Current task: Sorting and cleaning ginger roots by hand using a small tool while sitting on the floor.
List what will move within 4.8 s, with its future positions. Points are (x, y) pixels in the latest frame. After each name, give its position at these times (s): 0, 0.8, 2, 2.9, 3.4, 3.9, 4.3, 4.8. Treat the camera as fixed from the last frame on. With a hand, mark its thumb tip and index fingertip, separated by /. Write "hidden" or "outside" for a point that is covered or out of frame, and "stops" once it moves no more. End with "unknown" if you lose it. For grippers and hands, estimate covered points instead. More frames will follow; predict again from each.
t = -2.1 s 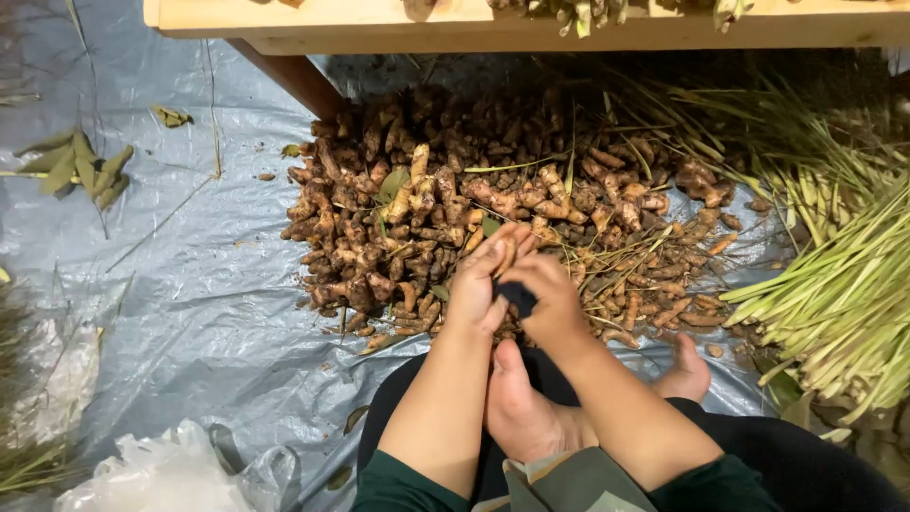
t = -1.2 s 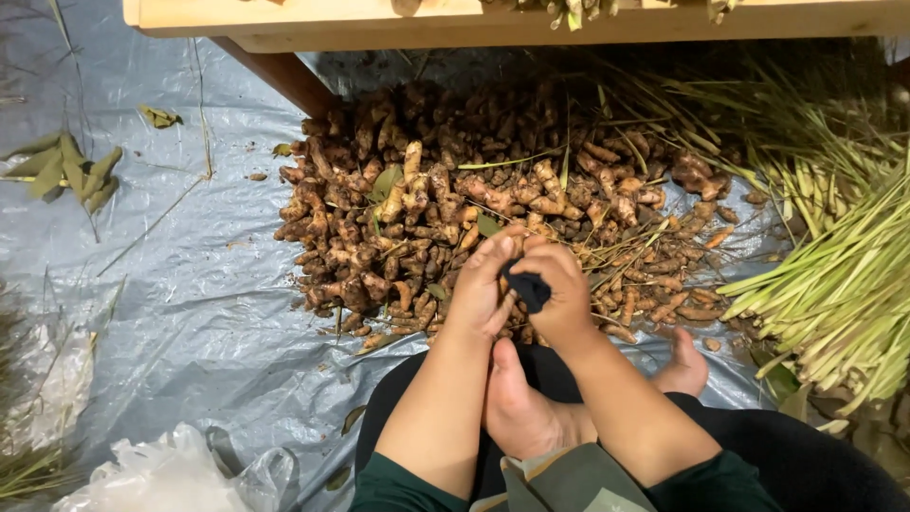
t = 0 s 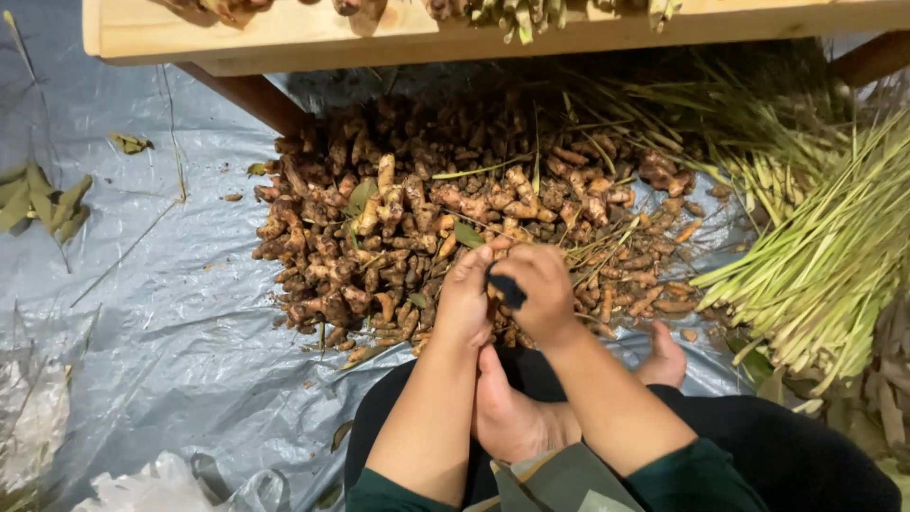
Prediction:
small black cloth: (506, 289) (517, 271) (490, 303) (480, 329) (489, 315) (491, 309) stops
slender orange ginger root: (496, 277) (496, 278) (462, 272) (453, 283) (477, 269) (483, 269) stops
left hand: (483, 250)/(499, 244) (488, 251)/(503, 245) (442, 249)/(455, 250) (440, 251)/(445, 241) (439, 243)/(486, 233) (434, 251)/(489, 243) (455, 247)/(488, 240) (464, 245)/(496, 240)
right hand: (495, 266)/(491, 268) (491, 275)/(504, 253) (475, 286)/(472, 285) (460, 325)/(462, 311) (467, 305)/(474, 292) (478, 294)/(478, 288) (473, 295)/(474, 290) (479, 287)/(477, 281)

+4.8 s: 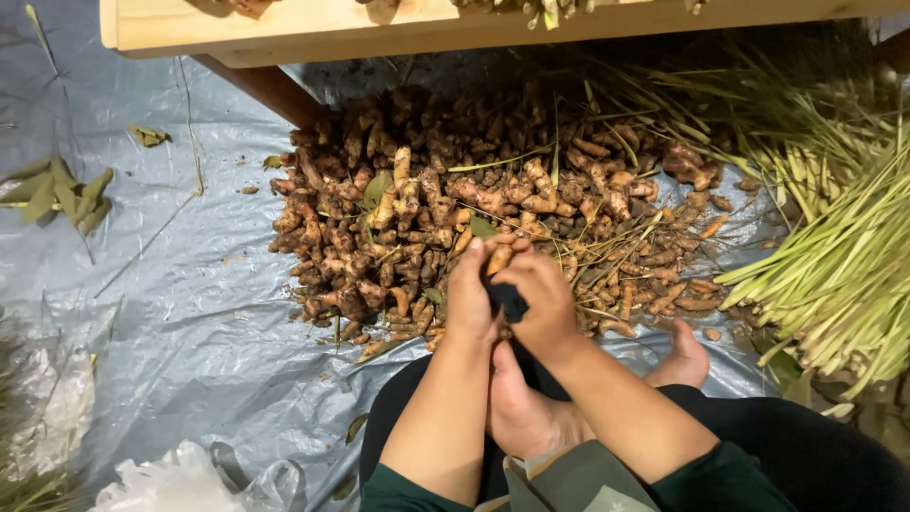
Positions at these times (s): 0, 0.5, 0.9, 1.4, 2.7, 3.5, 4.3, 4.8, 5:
small black cloth: (506, 299) (533, 274) (524, 283) (497, 311) (523, 283) (510, 292) (514, 294) (532, 283) (521, 279)
slender orange ginger root: (499, 260) (508, 278) (504, 286) (474, 263) (489, 272) (500, 253) (499, 261) (499, 267) (497, 282)
left hand: (478, 239)/(511, 234) (504, 248)/(516, 224) (507, 247)/(517, 227) (462, 237)/(471, 223) (480, 239)/(491, 227) (485, 238)/(502, 236) (488, 244)/(503, 245) (487, 240)/(506, 234) (491, 239)/(509, 239)
right hand: (493, 283)/(491, 277) (519, 262)/(516, 254) (506, 272)/(512, 260) (483, 300)/(479, 295) (507, 269)/(507, 263) (493, 285)/(495, 270) (496, 293)/(501, 274) (520, 267)/(511, 261) (516, 259)/(506, 260)

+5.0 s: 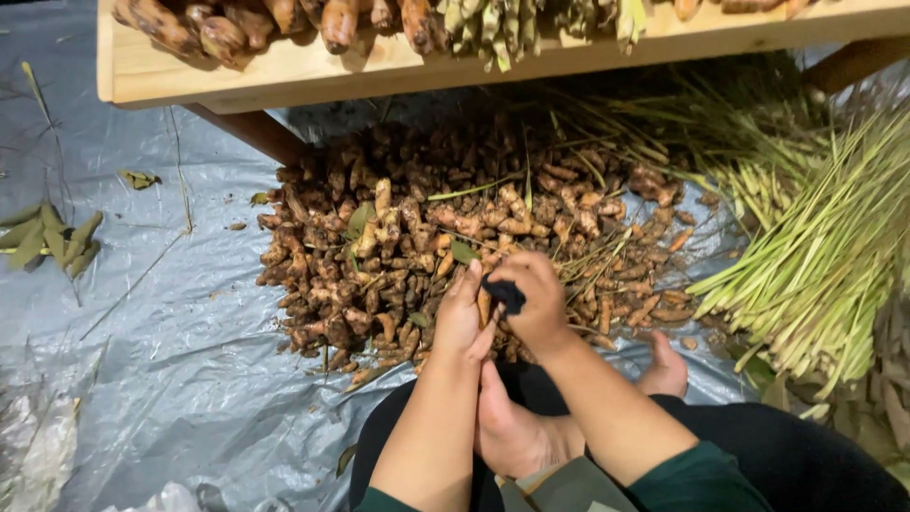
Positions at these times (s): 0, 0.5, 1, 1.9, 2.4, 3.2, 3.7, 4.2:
small black cloth: (503, 294) (493, 312) (530, 269) (484, 329) (496, 310) (488, 323) (510, 300) (548, 271)
slender orange ginger root: (483, 300) (482, 274) (494, 290) (467, 285) (474, 289) (475, 282) (494, 311) (482, 296)
left hand: (476, 260)/(492, 260) (465, 260)/(483, 256) (475, 262)/(497, 263) (445, 257)/(460, 261) (447, 258)/(468, 260) (454, 258)/(479, 258) (481, 260)/(508, 253) (463, 256)/(485, 265)
right hand: (498, 277)/(488, 277) (476, 303)/(478, 294) (532, 262)/(518, 256) (466, 328)/(468, 317) (479, 301)/(477, 296) (469, 317)/(473, 308) (500, 278)/(491, 284) (541, 263)/(538, 251)

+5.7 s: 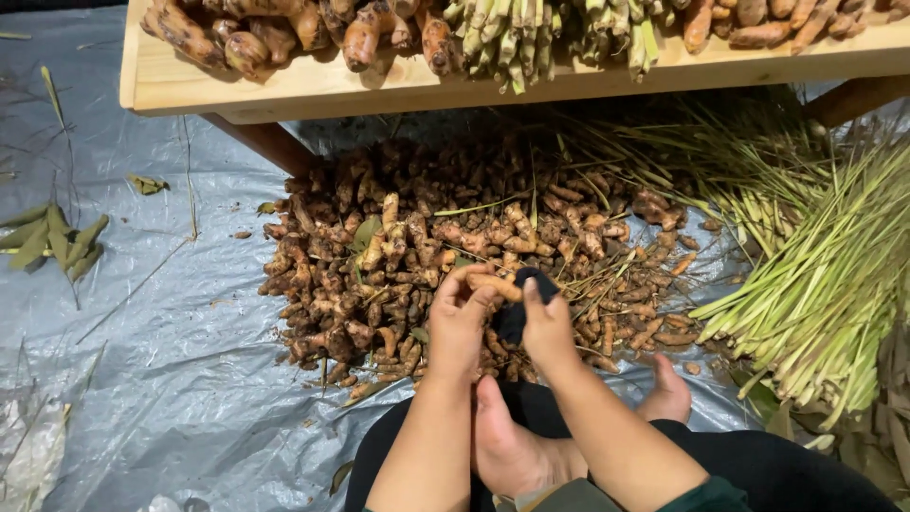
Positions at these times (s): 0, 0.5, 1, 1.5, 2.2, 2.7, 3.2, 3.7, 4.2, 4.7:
small black cloth: (526, 296) (540, 291) (513, 292) (847, 149) (907, 20) outside (751, 316) (739, 342) (691, 335) (686, 338)
slender orange ginger root: (493, 286) (491, 285) (486, 282) (851, 105) (889, 0) (889, 0) hidden hidden hidden hidden
left hand: (496, 286)/(484, 269) (485, 289)/(472, 270) (482, 294)/(476, 265) (439, 268)/(449, 301) (441, 272)/(453, 274) (435, 276)/(447, 277) (434, 259)/(440, 269) (465, 284)/(461, 277) (497, 394)/(518, 388) (529, 306)/(523, 296)
right hand: (536, 280)/(516, 288) (527, 259)/(519, 267) (497, 307)/(500, 275) (836, 118)/(822, 145) (901, 50)/outside outside (794, 300)/(778, 300) (736, 320)/(753, 323) (688, 317)/(699, 316) (686, 321)/(692, 321)

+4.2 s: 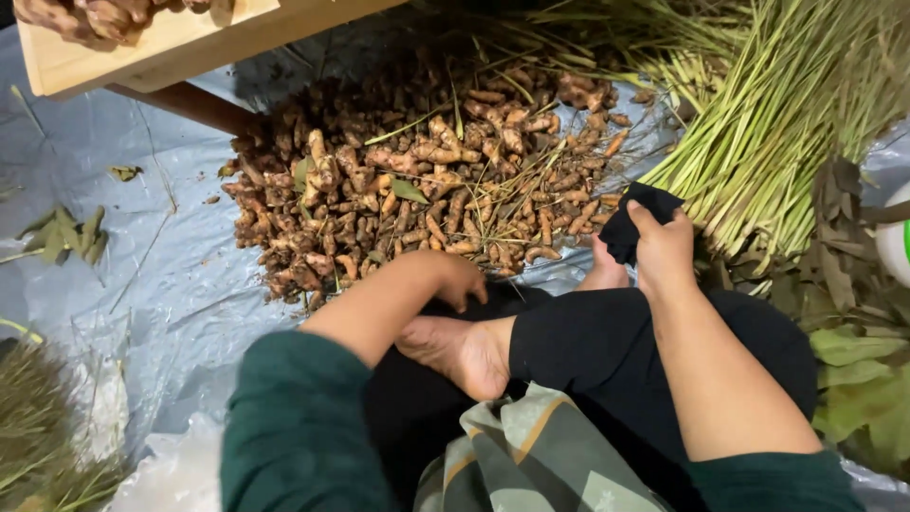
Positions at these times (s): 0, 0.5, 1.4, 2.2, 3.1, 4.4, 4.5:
small black cloth: (637, 220) (633, 225) (630, 223) (640, 230) (577, 262) (514, 287) (544, 279)
knobby brown ginger root: hidden hidden hidden (497, 268) (484, 288) (500, 284) (505, 275)
left hand: (458, 312)/(483, 305) (475, 222)/(469, 213) (480, 269)/(472, 259) (482, 274)/(479, 244) (469, 279)/(488, 251) (497, 282)/(497, 256) (497, 284)/(492, 253)
right hand: (630, 202)/(646, 199) (629, 206)/(640, 206) (630, 203)/(640, 204) (639, 216)/(652, 201) (560, 248)/(576, 232) (511, 288)/(505, 271) (538, 274)/(536, 255)

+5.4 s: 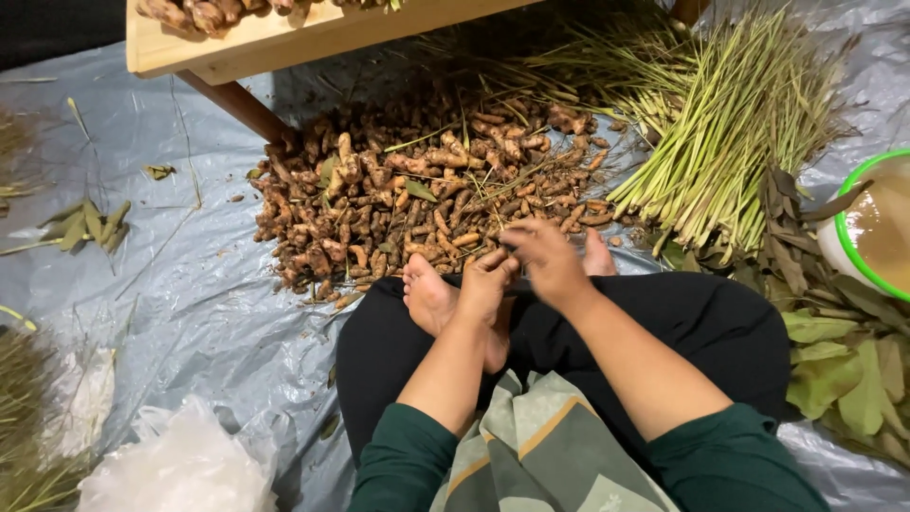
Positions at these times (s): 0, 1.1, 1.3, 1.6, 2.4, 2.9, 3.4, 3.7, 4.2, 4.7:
small black cloth: (512, 249) (541, 243) (546, 242) (502, 250) (510, 249) (524, 238) (508, 256) (544, 239) (522, 246) (537, 246)
knobby brown ginger root: (492, 259) (497, 254) (502, 246) (480, 254) (502, 257) (506, 254) (497, 262) (513, 247) (489, 250) (513, 260)
left hand: (519, 260)/(513, 248) (497, 250)/(505, 248) (498, 249)/(499, 237) (496, 251)/(497, 239) (517, 261)/(505, 250) (522, 266)/(507, 252) (515, 267)/(504, 256) (520, 264)/(506, 247) (485, 248)/(483, 237) (510, 263)/(512, 245)
right hand: (524, 248)/(501, 238) (514, 240)/(504, 223) (553, 215)/(544, 212) (493, 259)/(488, 235) (511, 250)/(505, 237) (528, 233)/(522, 225) (505, 253)/(496, 244) (553, 221)/(551, 232) (515, 250)/(513, 228) (540, 221)/(530, 224)

